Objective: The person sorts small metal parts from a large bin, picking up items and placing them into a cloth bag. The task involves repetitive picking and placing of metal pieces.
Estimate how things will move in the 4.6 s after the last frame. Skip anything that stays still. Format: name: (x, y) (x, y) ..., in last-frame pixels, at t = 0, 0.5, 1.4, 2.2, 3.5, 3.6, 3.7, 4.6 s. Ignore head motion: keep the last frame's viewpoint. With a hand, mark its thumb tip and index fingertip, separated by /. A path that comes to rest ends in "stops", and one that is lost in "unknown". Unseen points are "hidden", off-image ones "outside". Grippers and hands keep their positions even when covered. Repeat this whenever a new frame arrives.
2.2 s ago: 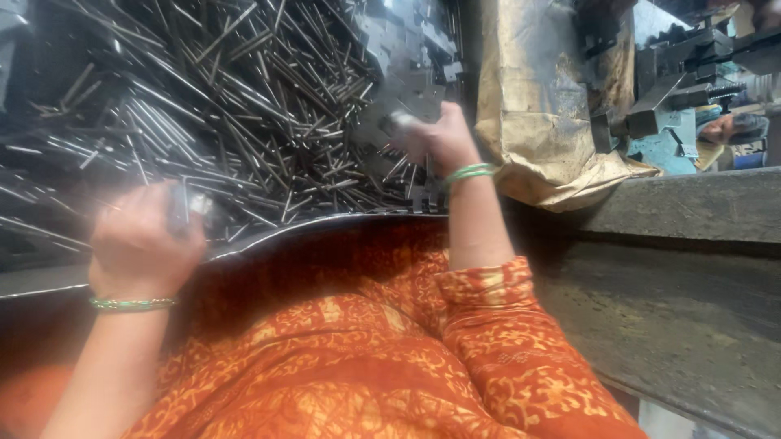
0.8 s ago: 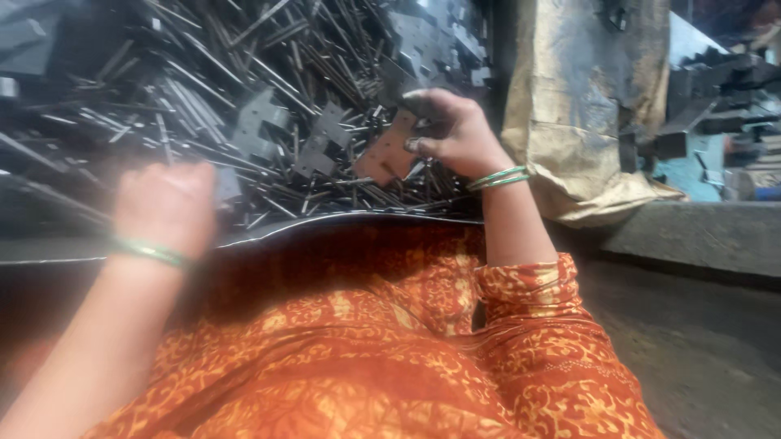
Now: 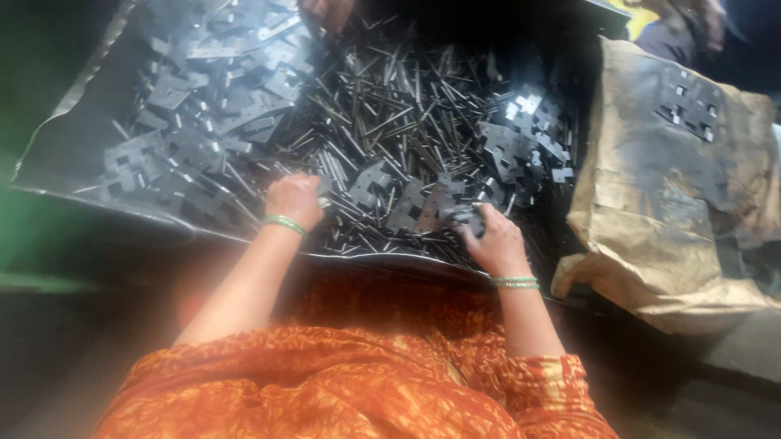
steel hinge leaf: (322, 188) (266, 171) (451, 202) (682, 183) (655, 188) stops
steel hinge leaf: (464, 217) (484, 222) (455, 197) (690, 180) (667, 185) (667, 185) (667, 185) hidden
steel hinge leaf: hidden hidden hidden hidden (352, 170) (348, 149) (303, 114) (726, 219)
steel hinge leaf: hidden hidden hidden hidden (510, 231) (496, 231) (491, 215) (732, 222)
left hand: (310, 196)/(311, 188) (289, 159)/(292, 151) (327, 177)/(284, 133) (280, 202)/(274, 151) (342, 162)/(347, 157) (334, 146)/(340, 136) (323, 131)/(323, 119) (268, 196)/(272, 166)
right hand: (464, 225)/(476, 207) (482, 231)/(482, 206) (468, 216)/(462, 183) (671, 202)/(703, 173) (511, 228)/(502, 209) (499, 228)/(497, 209) (488, 226)/(490, 205) (688, 214)/(701, 194)

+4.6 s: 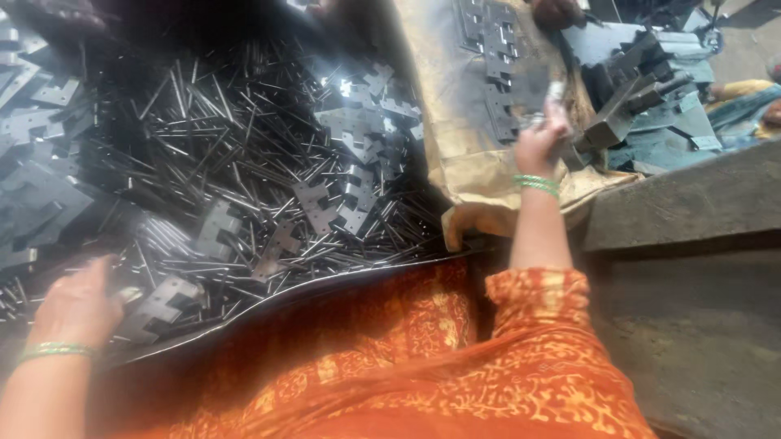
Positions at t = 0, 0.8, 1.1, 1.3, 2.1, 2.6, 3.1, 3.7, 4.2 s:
steel hinge leaf: (547, 112) (480, 127) (480, 127) (480, 127) (480, 127) hidden hidden hidden hidden
steel hinge leaf: (552, 112) (488, 124) (488, 124) (488, 124) (488, 124) hidden hidden hidden hidden
steel hinge leaf: hidden (101, 330) (88, 326) (107, 290) outside (214, 261) (525, 96) hidden hidden
steel hinge leaf: (315, 206) (283, 195) (306, 191) (335, 176) (204, 227) (208, 281) (537, 93) hidden hidden
steel hinge leaf: (162, 307) (162, 307) (162, 307) (162, 307) (162, 307) (162, 307) (179, 291) (123, 303) (39, 320)
left hand: (123, 292)/(109, 257) (78, 322)/(81, 310) (64, 339)/(60, 325) (78, 312)/(79, 288) outside (204, 256)/(241, 236) (178, 289)/(128, 266) (163, 292)/(148, 291) (77, 313)/(47, 290)
right hand: (524, 116)/(527, 94) (304, 200)/(310, 171) (341, 178)/(335, 153) (378, 141)/(358, 133) (254, 190)/(233, 182) (260, 285)/(229, 258) (503, 111)/(505, 85) (562, 86)/(558, 68) (289, 240)/(256, 237)

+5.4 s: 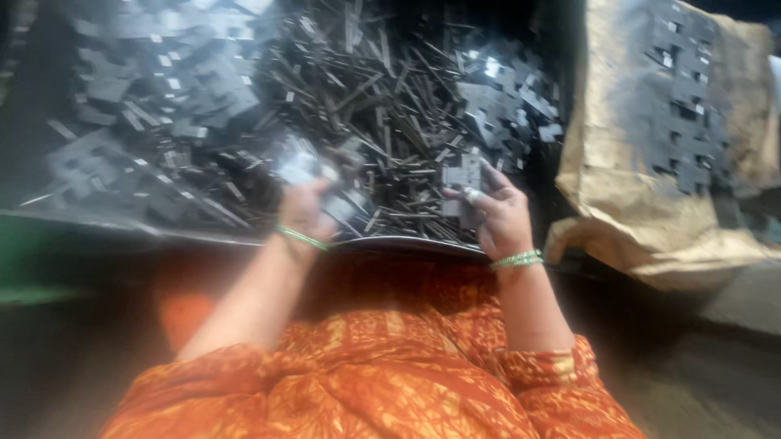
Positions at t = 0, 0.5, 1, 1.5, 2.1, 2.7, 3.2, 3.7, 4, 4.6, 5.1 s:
steel hinge leaf: (311, 177) (421, 192) (510, 191) (668, 136) (635, 149) (635, 149) (635, 149) (635, 149) (635, 149) hidden hidden
steel hinge leaf: (464, 189) (438, 185) (523, 192) (672, 138) (646, 151) (646, 151) (646, 151) (646, 151) (646, 151) hidden hidden
steel hinge leaf: hidden hidden hidden hidden (289, 191) (244, 196) (313, 153) (383, 152) (301, 172) (412, 243) (695, 103)
steel hinge leaf: hidden hidden hidden (472, 192) (472, 192) (460, 204) (485, 225) (484, 222) (481, 213) (421, 245) (702, 108)
left hand: (336, 163)/(344, 142) (378, 184)/(361, 138) (242, 119)/(235, 64) (250, 132)/(247, 96) (300, 201)/(291, 174) (267, 194)/(261, 185) (335, 166)/(332, 141) (377, 165)/(372, 150) (312, 149)/(312, 140) (412, 218)/(422, 220) (310, 236)/(292, 214)
right hand: (468, 191)/(471, 157) (443, 207)/(441, 168) (531, 207)/(534, 174) (653, 156)/(684, 118) (496, 225)/(501, 204) (473, 222)/(473, 207) (487, 225)/(489, 217) (492, 222)/(488, 218) (494, 211)/(492, 195) (421, 259)/(412, 224) (678, 128)/(689, 98)

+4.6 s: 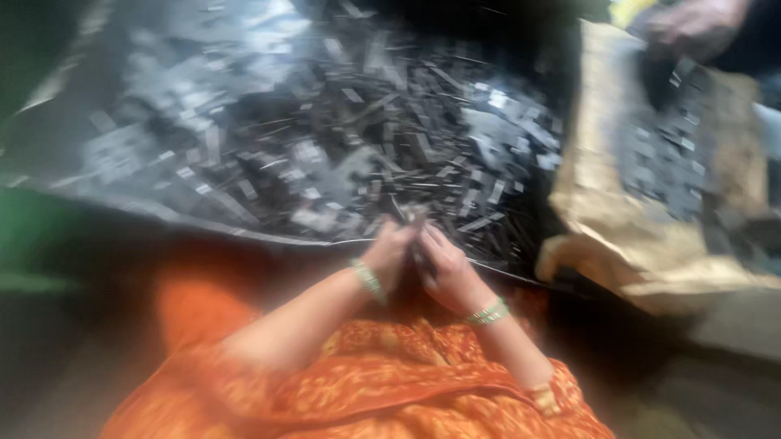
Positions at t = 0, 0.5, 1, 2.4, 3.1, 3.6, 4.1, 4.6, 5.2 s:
steel hinge leaf: (412, 238) (690, 126) (642, 129) hidden hidden hidden hidden hidden hidden
steel hinge leaf: (421, 240) (697, 130) (655, 131) hidden hidden hidden hidden hidden hidden
steel hinge leaf: hidden (303, 214) (318, 180) (369, 153) (396, 206) (722, 183) hidden hidden hidden
steel hinge leaf: hidden hidden (468, 189) (468, 222) (405, 213) (726, 188) hidden hidden hidden
steel hinge leaf: hidden hidden hidden hidden hidden (353, 194) (328, 182) (221, 132) (308, 152)
steel hinge leaf: (361, 164) (361, 164) (361, 164) (361, 164) (361, 164) (361, 164) (361, 164) (355, 195) (488, 205)
left hand: (414, 213)/(424, 219) (313, 229)/(299, 207) (321, 164)/(330, 162) (351, 155)/(352, 144) (389, 183)/(413, 185) (347, 205)/(343, 162) (328, 189)/(328, 169) (270, 151)/(267, 107) (331, 158)/(331, 150)
right hand: (420, 253)/(413, 218) (674, 148)/(685, 121) (483, 187)/(480, 181) (481, 232)/(479, 208) (421, 229)/(417, 189) (705, 198)/(718, 171) (500, 184)/(492, 161) (363, 192)/(352, 185) (487, 198)/(489, 189)

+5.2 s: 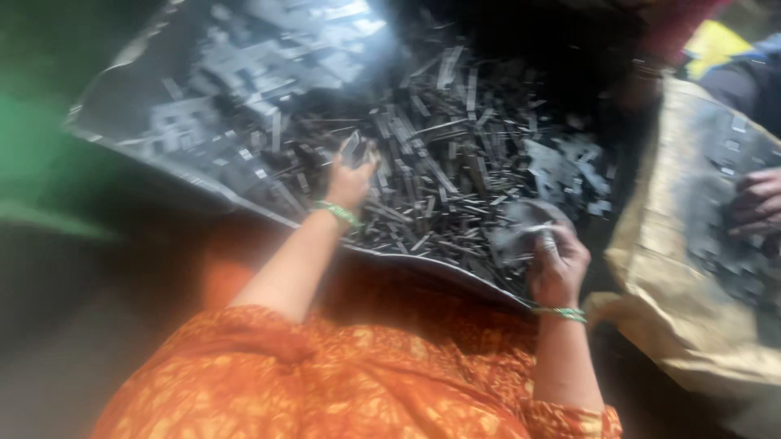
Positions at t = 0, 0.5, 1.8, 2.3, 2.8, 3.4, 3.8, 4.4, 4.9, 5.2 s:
steel hinge leaf: (355, 150) (406, 227) outside (750, 228) hidden hidden hidden hidden hidden hidden
steel hinge leaf: (527, 234) (420, 237) outside (760, 233) hidden hidden hidden hidden hidden hidden
steel hinge leaf: hidden hidden (360, 219) (382, 220) (364, 208) (356, 144) (402, 195) (387, 218) (413, 224) (481, 211)
steel hinge leaf: hidden hidden hidden hidden (547, 169) (509, 220) (502, 218) (489, 216) (420, 230) (495, 203)
left hand: (374, 159)/(375, 151) (419, 212)/(418, 201) (348, 201)/(359, 160) (384, 228)/(388, 201) (356, 199)/(355, 189) (365, 165)/(369, 136) (395, 182)/(401, 181) (398, 215)/(411, 201) (423, 199)/(447, 213) (359, 132)/(298, 72)
right hand: (528, 228)/(533, 219) (432, 254)/(422, 219) (767, 261)/outside (552, 191)/(571, 154) (541, 202)/(560, 183) (513, 244)/(505, 220) (513, 234)/(512, 213) (509, 239)/(510, 220) (437, 251)/(421, 224) (499, 225)/(498, 184)

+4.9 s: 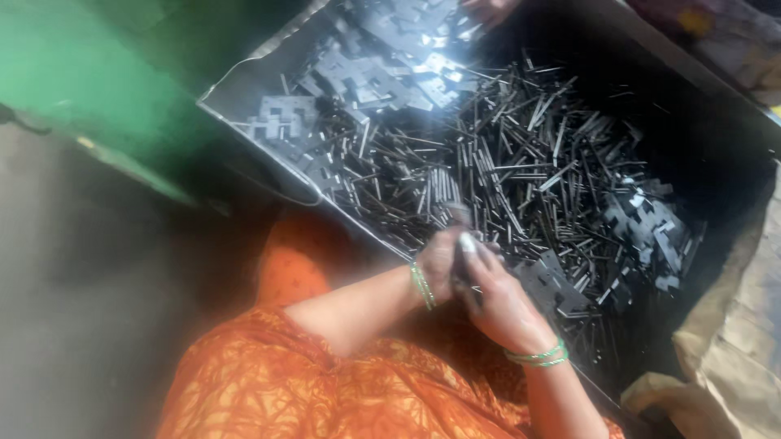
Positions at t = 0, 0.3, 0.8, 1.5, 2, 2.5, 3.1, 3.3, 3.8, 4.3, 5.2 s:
steel hinge leaf: (459, 250) (529, 251) (556, 262) (570, 264) (578, 272) (733, 276) (774, 301) hidden hidden hidden hidden
steel hinge leaf: (466, 256) (546, 245) (573, 259) (588, 261) (592, 277) (744, 282) outside hidden hidden hidden hidden
steel hinge leaf: hidden (278, 109) (261, 93) (322, 120) (404, 150) (431, 155) (404, 117) (403, 156) (440, 192) (776, 320) (751, 292)
steel hinge leaf: hidden hidden hidden hidden hidden hidden (547, 259) (577, 277) (543, 233) outside (770, 299)
steel hinge leaf: hidden hidden hidden (355, 129) (454, 201) (454, 201) (454, 201) (454, 201) (460, 200) (465, 199) (499, 196)
left hand: (472, 230)/(492, 248) (425, 156)/(383, 95) (298, 134)/(275, 79) (323, 136)/(325, 104) (398, 156)/(381, 145) (426, 158)/(428, 143) (419, 119)/(417, 107) (407, 170)/(396, 154) (440, 178)/(460, 177) (438, 232)/(469, 202) (480, 199)/(491, 195)
right hand: (478, 281)/(467, 251) (545, 269)/(550, 229) (577, 281)/(578, 245) (590, 282)/(587, 246) (588, 290)/(600, 262) (689, 279)/(706, 248) (551, 256)/(556, 241) (594, 276)/(586, 263) (531, 254)/(540, 226) (733, 314)/(750, 296) (553, 289)/(554, 274)

